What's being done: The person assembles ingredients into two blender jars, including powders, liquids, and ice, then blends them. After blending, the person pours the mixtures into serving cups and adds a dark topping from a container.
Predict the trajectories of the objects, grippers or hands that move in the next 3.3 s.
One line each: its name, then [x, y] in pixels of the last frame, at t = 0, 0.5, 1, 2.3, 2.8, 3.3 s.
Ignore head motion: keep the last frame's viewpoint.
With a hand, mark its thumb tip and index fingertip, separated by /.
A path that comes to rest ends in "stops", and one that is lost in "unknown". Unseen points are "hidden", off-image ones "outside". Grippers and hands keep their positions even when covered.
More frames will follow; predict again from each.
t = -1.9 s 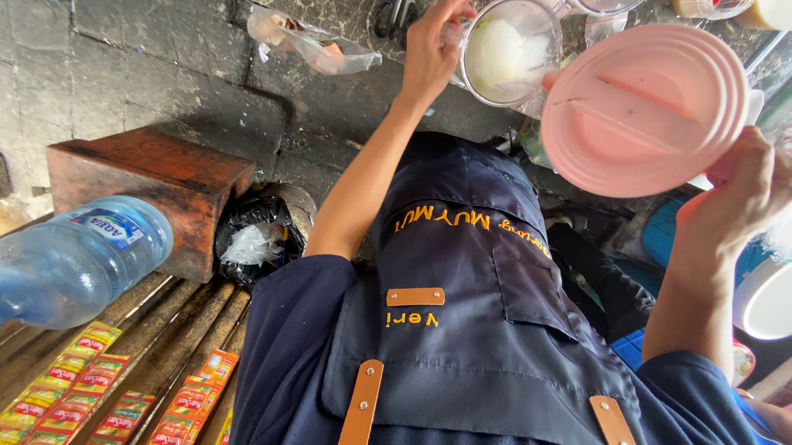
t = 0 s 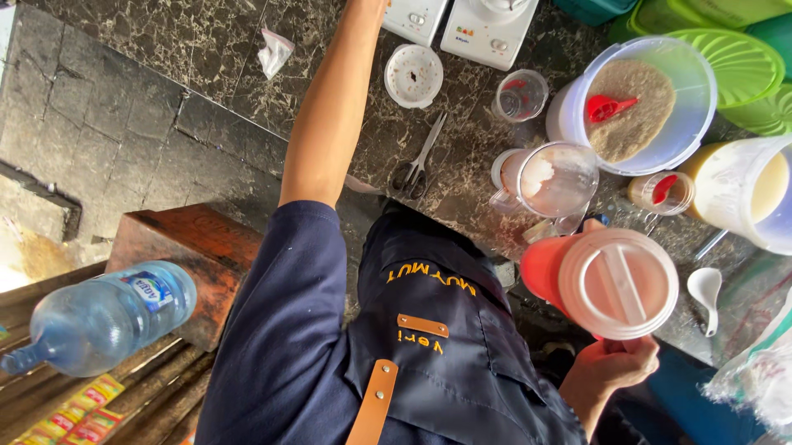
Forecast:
red pitcher with white lid: [603, 281] [610, 278] [637, 279] [600, 235] [579, 221] [579, 225]
blender jar with pinkish brown mix: [548, 180] [548, 180] [554, 179] [503, 140] hidden hidden
right hand: [644, 333]/[624, 348] [652, 334]/[633, 353] [698, 337]/[674, 355] [650, 277]/[631, 278] [637, 238]/[631, 233] [426, 82]/[450, 78]

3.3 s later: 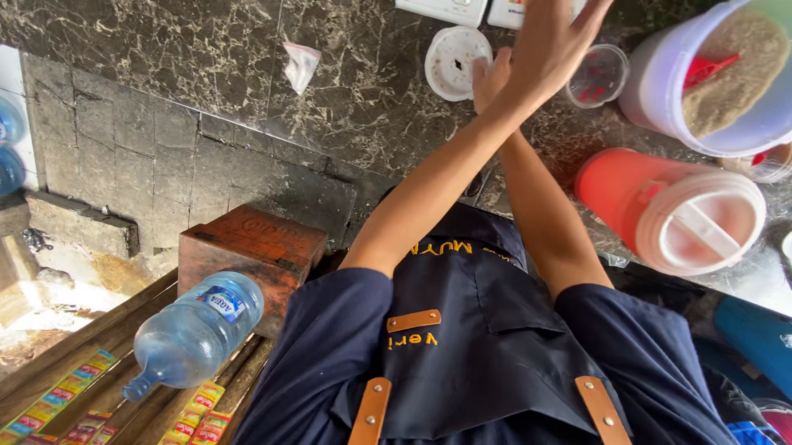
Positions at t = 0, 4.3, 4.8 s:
right hand: [475, 63]/[503, 52] outside/[465, 19] [481, 124]/[480, 121]

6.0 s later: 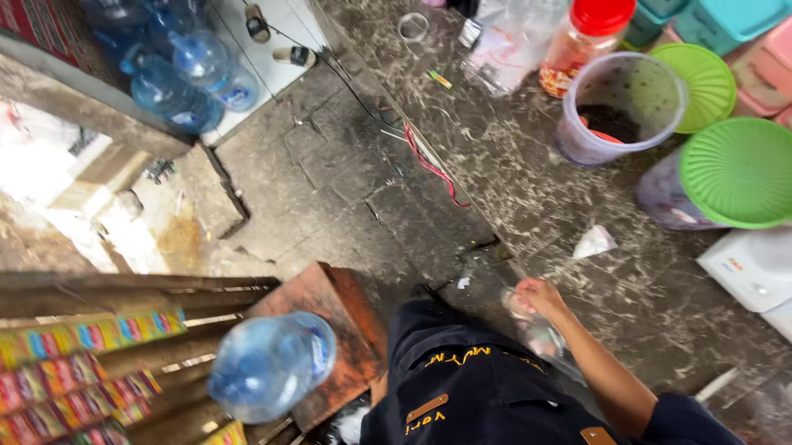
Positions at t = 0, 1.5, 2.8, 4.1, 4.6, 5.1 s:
empty clear plastic wrapper: [535, 326] hidden hidden hidden [428, 72] [428, 72]
metal cup sealer ring: [413, 26] [411, 17] outside outside stops
left hand: [398, 359]/[396, 363] [417, 41]/[408, 11] outside outside outside outside
right hand: [514, 284]/[511, 284] [460, 178]/[461, 187] [458, 156]/[456, 158] [474, 114]/[478, 119] [466, 83]/[474, 89] outside

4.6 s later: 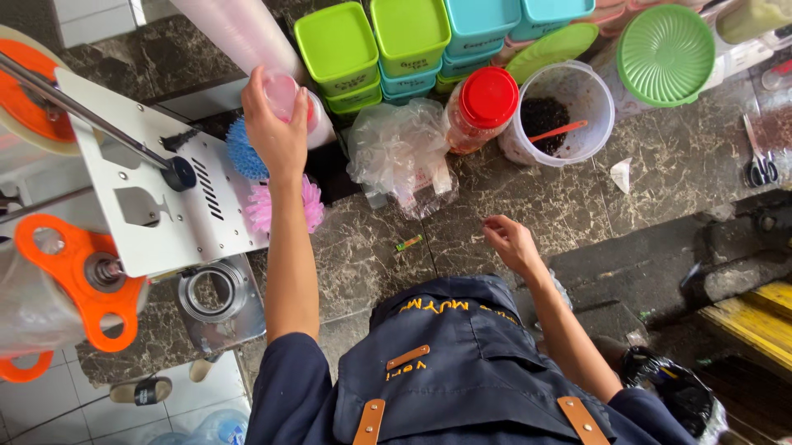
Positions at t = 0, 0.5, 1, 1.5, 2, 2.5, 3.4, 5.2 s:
clear plastic cup with red print: [283, 99] [258, 167] [427, 251] [442, 257] [486, 246] [487, 227] [496, 194] [496, 194]
clear plastic cup with red print: hidden hidden hidden hidden [288, 107] [254, 95] [419, 219] [516, 217]
left hand: [304, 95]/[261, 69] [233, 188]/[200, 173] [432, 266]/[409, 223] [462, 264]/[453, 214] [309, 98]/[267, 79] [248, 92]/[195, 67] [387, 216]/[384, 203] unknown
right hand: [487, 233]/[487, 224] [469, 210]/[462, 199] [441, 245]/[437, 252] [460, 249]/[452, 263] [504, 237]/[496, 247] [495, 226]/[494, 236] [442, 235]/[436, 231] [531, 214]/[528, 221]

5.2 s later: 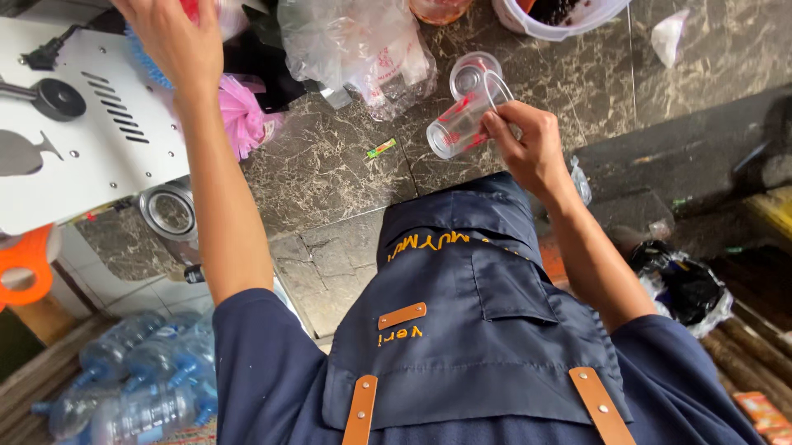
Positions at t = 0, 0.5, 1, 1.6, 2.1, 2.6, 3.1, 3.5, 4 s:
clear plastic cup with red print: [468, 119] [493, 114] [557, 80] [554, 56] [551, 62] [549, 60] [544, 46] outside outside
orange plastic spoon: [526, 5] [526, 5] outside [543, 5] [541, 2] outside outside outside outside
right hand: [486, 115]/[485, 123] [526, 59]/[529, 55] outside [580, 9]/[575, 10] outside/[575, 0] outside outside [718, 13]/outside [721, 52]/outside

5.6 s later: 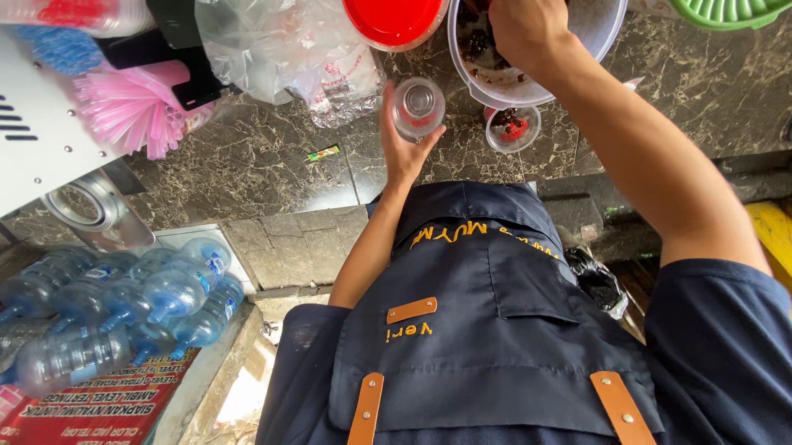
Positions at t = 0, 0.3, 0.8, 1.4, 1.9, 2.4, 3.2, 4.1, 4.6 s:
clear plastic cup with red print: [417, 108] [424, 110] [473, 122] [471, 109] [477, 88] [520, 110] [465, 90] [581, 180] [565, 146]
clear plastic cup with red print: hidden hidden hidden hidden hidden hidden hidden [442, 149] [406, 139]
orange plastic spoon: [483, 6] [484, 54] [475, 21] [493, 29] [583, 40] [540, 92] [486, 31] [494, 41] [494, 41]
left hand: [445, 129]/[388, 89] [448, 142]/[407, 79] [481, 163]/[467, 83] [484, 142]/[453, 60] [503, 131]/[452, 52] [541, 148]/[501, 67] [498, 117]/[441, 43] [454, 171]/[445, 112] [427, 154]/[401, 105]
right hand: [503, 16]/[500, 11] [509, 71]/[508, 68] [497, 38]/[486, 40] [524, 52]/[521, 48] [608, 114]/[602, 101] [592, 174]/[595, 148] [543, 134]/[543, 114] [556, 201]/[608, 160] [574, 147]/[603, 113]

